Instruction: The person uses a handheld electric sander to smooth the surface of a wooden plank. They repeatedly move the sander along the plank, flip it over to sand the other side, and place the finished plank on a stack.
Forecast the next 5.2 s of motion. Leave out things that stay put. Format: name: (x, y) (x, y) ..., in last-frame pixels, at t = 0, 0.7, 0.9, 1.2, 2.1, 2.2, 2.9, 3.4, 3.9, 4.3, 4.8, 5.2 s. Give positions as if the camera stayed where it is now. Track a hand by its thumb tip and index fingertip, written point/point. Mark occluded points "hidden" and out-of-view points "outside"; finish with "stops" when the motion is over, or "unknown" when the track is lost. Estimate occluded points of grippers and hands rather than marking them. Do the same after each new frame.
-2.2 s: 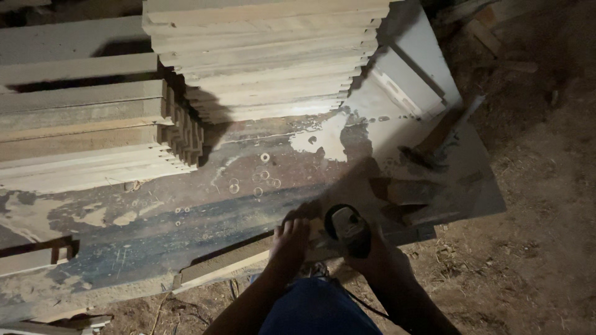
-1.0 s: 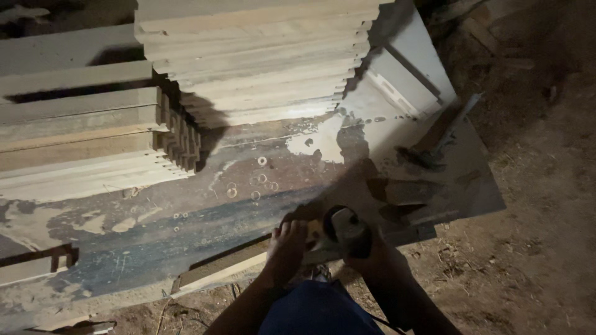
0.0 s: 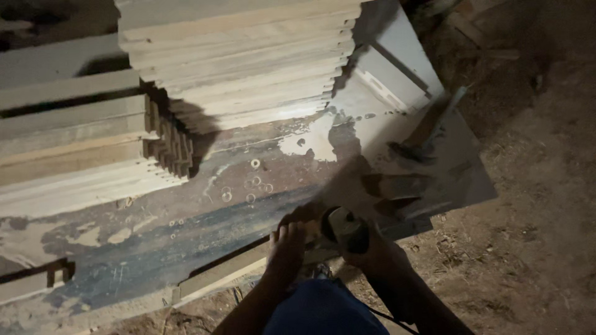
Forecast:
handheld electric disc sander: (347, 230) (352, 230) (366, 228) (402, 234) (378, 224) (383, 229) (347, 234) (334, 232) (332, 233) (332, 232) (332, 231) (337, 230)
narrow wooden plank with tenon ends: (249, 263) (249, 261) (249, 263) (264, 263) (238, 248) (239, 254) (235, 248) stops
left hand: (300, 247)/(299, 224) (299, 247)/(304, 228) (297, 249)/(302, 227) (291, 269)/(299, 237) (187, 244)/(191, 246) (190, 255)/(199, 258) (284, 249)/(290, 227) (288, 248)/(281, 233) (288, 244)/(285, 233) (287, 245)/(284, 233) stops
right hand: (344, 257)/(362, 220) (349, 259)/(368, 220) (357, 248)/(373, 212) (383, 236)/(402, 208) (371, 238)/(392, 209) (373, 241)/(393, 213) (336, 254)/(354, 222) (327, 256)/(352, 223) (319, 250)/(343, 214) (329, 262)/(350, 225) (328, 262)/(348, 223) (334, 255)/(353, 220)

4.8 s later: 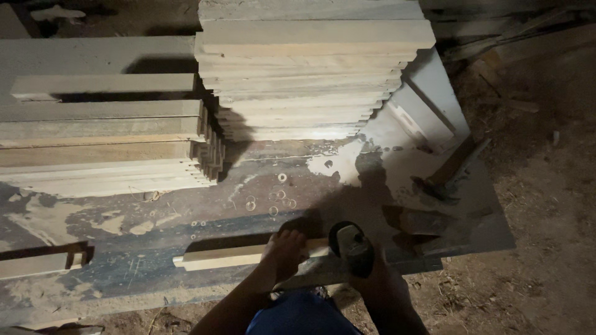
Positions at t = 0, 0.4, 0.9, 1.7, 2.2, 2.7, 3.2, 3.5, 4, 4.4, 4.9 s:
handheld electric disc sander: (355, 248) (358, 248) (358, 249) (358, 252) (356, 251) (357, 251) (358, 254) (368, 253) (358, 252) stops
left hand: (306, 258)/(301, 242) (301, 259)/(301, 241) (304, 258)/(301, 242) (302, 264)/(306, 239) (303, 272)/(307, 238) (305, 268)/(308, 238) (302, 268)/(308, 239) (304, 263)/(306, 239) (304, 262)/(305, 240) (301, 263)/(304, 238) (311, 263)/(306, 239)
right hand: (349, 279)/(371, 242) (353, 273)/(374, 240) (353, 275)/(377, 245) (351, 277)/(372, 241) (348, 276)/(371, 244) (347, 275)/(368, 242) (351, 280)/(371, 248) (346, 264)/(365, 230) (343, 270)/(362, 235) (352, 279)/(370, 244) (348, 265)/(358, 238)

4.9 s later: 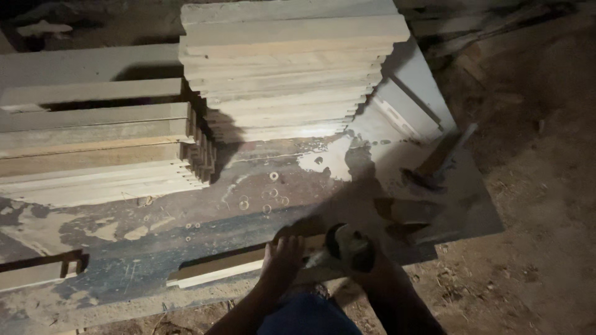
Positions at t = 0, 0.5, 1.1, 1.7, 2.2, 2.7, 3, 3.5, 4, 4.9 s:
handheld electric disc sander: (353, 248) (368, 248) (368, 258) (356, 260) (355, 259) (376, 267) (356, 252) (347, 244) (346, 241) (358, 240)
left hand: (306, 260)/(300, 235) (289, 245)/(292, 235) (289, 252)/(292, 232) (286, 257)/(291, 231) (289, 254)/(292, 230) (292, 250)/(292, 232) (287, 256)/(292, 236) (292, 256)/(294, 231) stops
right hand: (342, 258)/(351, 231) (365, 267)/(388, 237) (369, 261)/(354, 262) (369, 255)/(345, 260) (367, 251)/(344, 263) (383, 273)/(370, 266) (340, 257)/(353, 236) (343, 265)/(362, 239) (339, 265)/(361, 236) (350, 264)/(371, 233)

